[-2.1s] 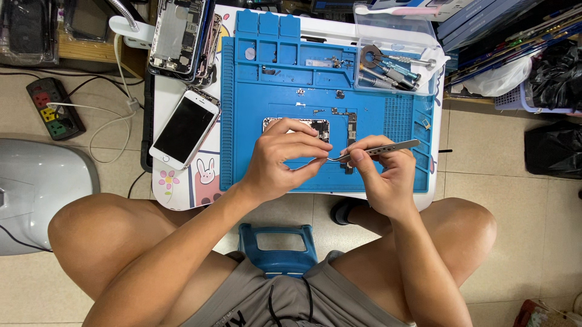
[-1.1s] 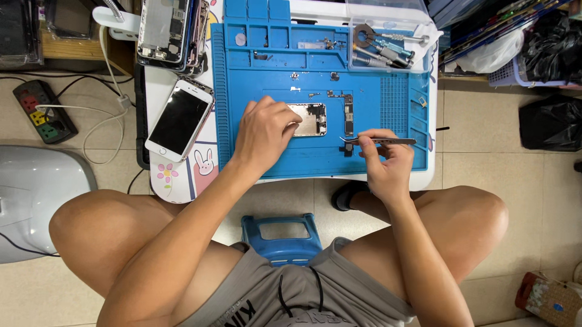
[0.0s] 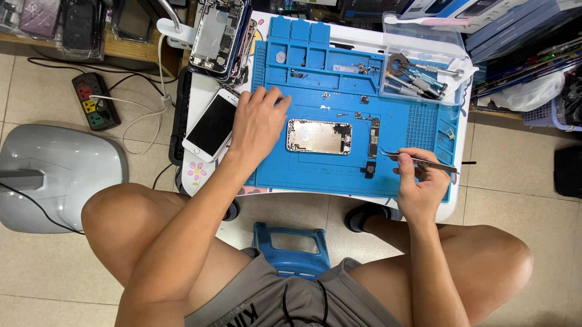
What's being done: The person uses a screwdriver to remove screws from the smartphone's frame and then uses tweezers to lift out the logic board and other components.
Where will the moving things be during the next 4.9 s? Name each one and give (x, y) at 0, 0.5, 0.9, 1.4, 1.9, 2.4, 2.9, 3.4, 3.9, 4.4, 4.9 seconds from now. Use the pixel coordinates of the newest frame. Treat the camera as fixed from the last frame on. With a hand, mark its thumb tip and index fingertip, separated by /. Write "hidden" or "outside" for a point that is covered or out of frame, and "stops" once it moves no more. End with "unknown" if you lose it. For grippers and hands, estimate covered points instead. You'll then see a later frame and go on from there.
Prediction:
curved metal tweezers: (420, 162) (387, 153) (327, 106) (328, 103) (325, 105) (323, 104) (316, 103) (314, 103) (314, 104) (396, 139) (359, 182)
left hand: (283, 114)/(288, 101) (281, 116)/(286, 105) (279, 116)/(284, 105) (281, 119)/(284, 98) (280, 121)/(285, 106) (280, 120)/(286, 105) (279, 121)/(284, 109) (279, 121)/(282, 110) (279, 121)/(282, 110) (325, 187)/(325, 189) (310, 160)/(313, 161)
right hand: (404, 153)/(400, 152) (369, 146)/(366, 145) (311, 104)/(311, 100) (311, 100)/(311, 99) (308, 103)/(308, 100) (309, 99)/(308, 96) (300, 101)/(300, 99) (299, 102)/(299, 99) (299, 103)/(299, 101) (374, 132)/(373, 131) (350, 178)/(345, 176)

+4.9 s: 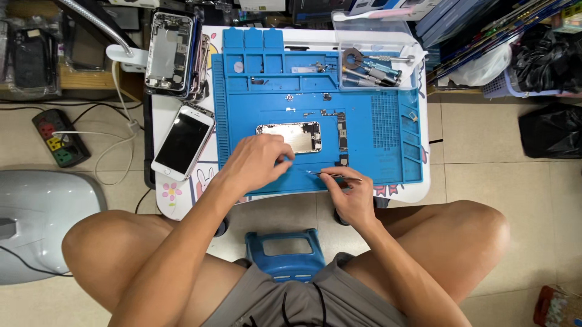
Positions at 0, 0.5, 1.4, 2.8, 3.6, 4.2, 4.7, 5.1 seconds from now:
curved metal tweezers: (336, 175) (330, 177) (385, 134) (375, 136) stops
blue precision screwdriver: (383, 68) (383, 68) (383, 68) (389, 63) (380, 122) (341, 129) (335, 126) (331, 126)
left hand: (285, 162)/(288, 162) (285, 157)/(287, 153) (306, 155)/(309, 139) stops
right hand: (326, 173)/(321, 172) (320, 175)/(318, 173) (376, 129)/(376, 118) (393, 72)/(398, 68) (365, 120)/(370, 119) (333, 126)/(334, 131) (330, 121)/(331, 127) (326, 123)/(329, 129)

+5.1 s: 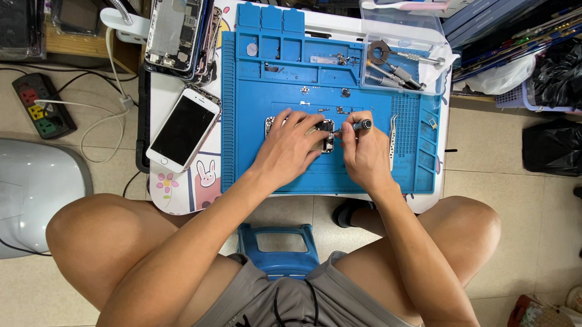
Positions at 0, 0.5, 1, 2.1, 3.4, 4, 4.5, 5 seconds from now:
right hand: (345, 123)/(347, 129) (344, 124)/(347, 129) (342, 125)/(346, 130) (349, 125)/(343, 112) (343, 121)/(340, 112) (342, 121)/(337, 111) (339, 124)/(341, 119) (343, 124)/(341, 116)

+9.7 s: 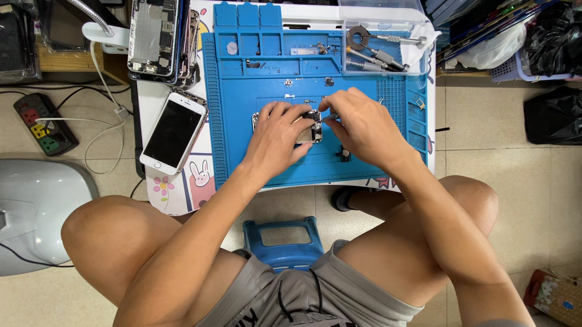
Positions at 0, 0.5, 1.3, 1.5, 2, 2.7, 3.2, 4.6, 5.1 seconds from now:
blue precision screwdriver: (333, 117) (330, 117) (335, 117) (334, 117) (339, 115) (336, 114) (337, 117) (339, 115) (382, 94)
left hand: (307, 145)/(309, 125) (308, 145)/(310, 124) (308, 143)/(309, 128) (308, 144)/(311, 125) (308, 143)/(310, 125) (307, 145)/(310, 127) (307, 146)/(309, 127) (308, 144)/(311, 124) (320, 142)/(316, 123)
right hand: (331, 120)/(325, 109) (322, 120)/(323, 107) (329, 120)/(324, 108) (330, 120)/(323, 107) (335, 122)/(327, 110) (331, 122)/(327, 109) (332, 121)/(326, 108) (330, 119)/(329, 107) (365, 90)/(369, 85)

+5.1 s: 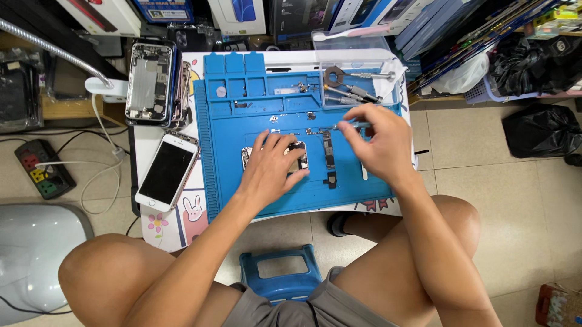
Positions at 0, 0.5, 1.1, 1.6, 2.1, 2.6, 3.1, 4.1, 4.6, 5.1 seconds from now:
curved metal tweezers: (365, 170) (365, 170) (365, 170) (370, 155) (375, 146) (378, 149) (334, 151) (329, 149) (329, 152) (329, 154)
blue precision screwdriver: (356, 125) (397, 83) (364, 86) stops
left hand: (306, 171)/(302, 153) (306, 171)/(303, 156) (306, 170)/(301, 156) (306, 173)/(301, 158) (305, 171)/(302, 155) (297, 176)/(293, 163) (299, 173)/(298, 159) stops
right hand: (341, 123)/(345, 118) (383, 85)/(387, 73) (370, 93)/(365, 86) (361, 154)/(369, 159) (366, 153)/(376, 154) (358, 150)/(359, 143) (317, 152)/(317, 147) (317, 152)/(314, 152) stops

